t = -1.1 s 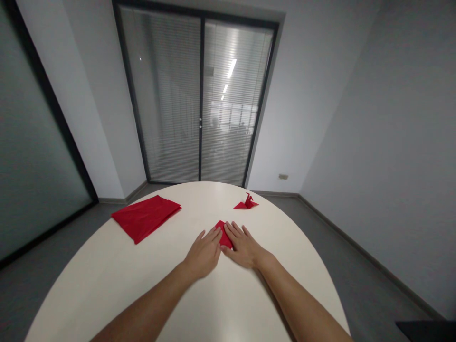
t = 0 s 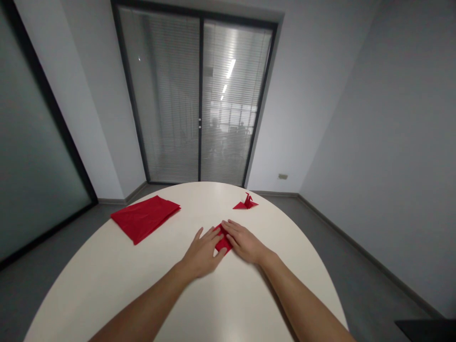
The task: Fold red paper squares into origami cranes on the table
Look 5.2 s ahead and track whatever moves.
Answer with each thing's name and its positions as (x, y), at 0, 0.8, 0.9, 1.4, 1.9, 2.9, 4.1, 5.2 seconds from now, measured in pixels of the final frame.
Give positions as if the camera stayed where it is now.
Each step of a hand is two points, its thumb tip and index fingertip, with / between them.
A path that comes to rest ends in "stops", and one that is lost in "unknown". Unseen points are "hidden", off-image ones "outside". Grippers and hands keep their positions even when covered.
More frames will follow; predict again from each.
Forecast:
left hand: (223, 248)/(226, 237) (213, 242)/(222, 234) (212, 243)/(223, 236) (213, 247)/(225, 242) (218, 247)/(224, 243) (216, 242)/(222, 242) (218, 243)/(225, 243) (218, 247)/(230, 241)
right hand: (228, 237)/(220, 225) (231, 249)/(225, 233) (233, 248)/(226, 235) (234, 246)/(231, 236) (236, 241)/(232, 239) (236, 236)/(235, 240) (232, 237)/(226, 233) (226, 248)/(222, 233)

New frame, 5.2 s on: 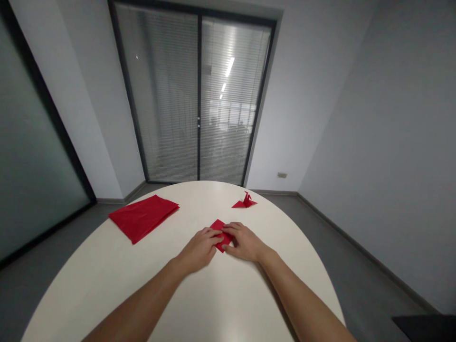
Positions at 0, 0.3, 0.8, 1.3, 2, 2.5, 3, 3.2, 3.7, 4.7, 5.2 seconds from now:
left hand: (215, 245)/(228, 240) (215, 245)/(226, 240) (219, 248)/(224, 241) (218, 248)/(225, 240) (220, 255)/(225, 240) (220, 251)/(224, 240) (219, 244)/(223, 242) (218, 240)/(224, 239) (214, 239)/(224, 226) (212, 242)/(225, 237) (212, 240)/(220, 236)
right hand: (224, 247)/(219, 232) (223, 250)/(219, 232) (223, 254)/(218, 232) (230, 243)/(219, 230) (234, 237)/(224, 236) (228, 249)/(223, 242) (228, 242)/(225, 244) (229, 239)/(227, 242) (232, 238)/(222, 233) (232, 238)/(223, 240) (231, 246)/(226, 248)

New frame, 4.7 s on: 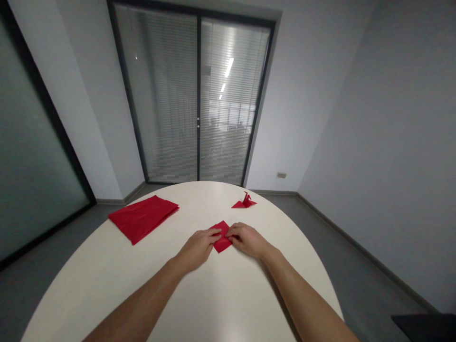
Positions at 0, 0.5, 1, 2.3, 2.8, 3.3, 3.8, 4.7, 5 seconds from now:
left hand: (212, 242)/(225, 237) (212, 240)/(220, 235) (214, 239)/(218, 236) (219, 246)/(220, 233) (222, 247)/(219, 231) (220, 244)/(220, 237) (221, 246)/(223, 237) (221, 253)/(225, 239) (220, 244)/(225, 232)
right hand: (231, 238)/(223, 240) (231, 245)/(226, 248) (231, 248)/(232, 253) (226, 252)/(220, 234) (229, 249)/(220, 236) (228, 247)/(220, 237) (229, 241)/(224, 238) (226, 247)/(221, 230) (228, 234)/(226, 232)

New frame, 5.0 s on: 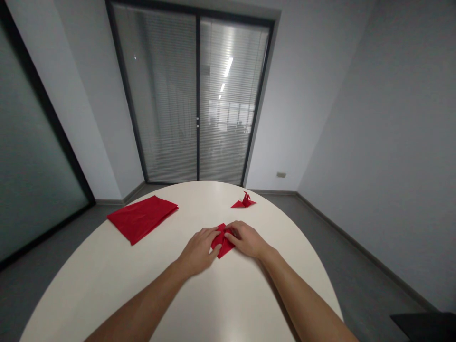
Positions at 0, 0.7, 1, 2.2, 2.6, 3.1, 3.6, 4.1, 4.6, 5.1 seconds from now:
left hand: (219, 244)/(224, 232) (218, 242)/(220, 225) (216, 237)/(216, 220) (209, 230)/(211, 231) (209, 228)/(210, 227) (211, 228)/(213, 222) (211, 232)/(217, 225) (213, 231)/(216, 227) (213, 230)/(215, 227) (214, 235)/(218, 230)
right hand: (227, 234)/(225, 232) (234, 243)/(228, 241) (233, 242)/(230, 241) (229, 231)/(232, 232) (229, 229)/(230, 230) (229, 231)/(226, 225) (235, 231)/(233, 228) (235, 226)/(236, 224) (233, 225)/(230, 222) (231, 232)/(227, 229)

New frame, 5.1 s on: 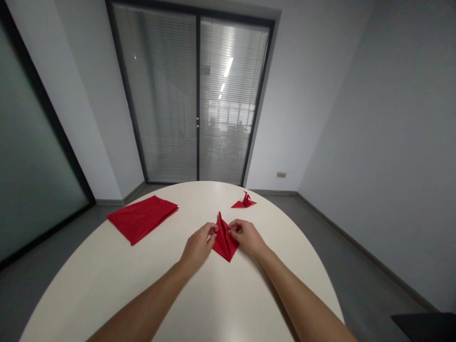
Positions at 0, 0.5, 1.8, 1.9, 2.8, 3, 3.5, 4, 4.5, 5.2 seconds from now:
left hand: (214, 235)/(218, 231) (216, 240)/(222, 235) (214, 250)/(229, 243) (216, 249)/(229, 243) (216, 240)/(222, 238) (216, 240)/(221, 240) (214, 243)/(222, 237) (215, 244)/(226, 236) (215, 246)/(229, 241) (215, 245)/(228, 240)
right hand: (232, 232)/(227, 230) (232, 234)/(227, 232) (242, 231)/(237, 231) (240, 233)/(236, 234) (243, 240)/(237, 240) (244, 239)/(239, 241) (245, 238)/(240, 236) (246, 239)/(240, 239) (243, 238)/(239, 238) (242, 237)/(237, 237)

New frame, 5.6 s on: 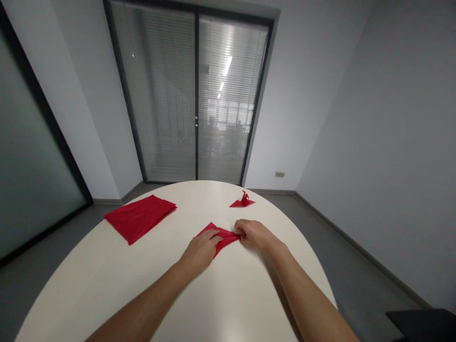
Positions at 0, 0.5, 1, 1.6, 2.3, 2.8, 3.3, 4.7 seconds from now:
partly folded red paper square: (217, 237) (218, 237) (214, 233) (214, 231) (210, 230) (212, 229) (212, 229) (216, 230)
left hand: (212, 245)/(224, 240) (213, 243)/(223, 236) (213, 243)/(215, 229) (213, 241)/(217, 229) (209, 237)/(201, 222) (214, 241)/(217, 228) (213, 238)/(219, 232) (207, 236)/(215, 237)
right hand: (245, 236)/(237, 235) (237, 233)/(237, 236) (215, 242)/(219, 226) (215, 242)/(217, 226) (214, 244)/(214, 226) (220, 239)/(215, 226) (223, 235)/(219, 236) (222, 234)/(219, 221)

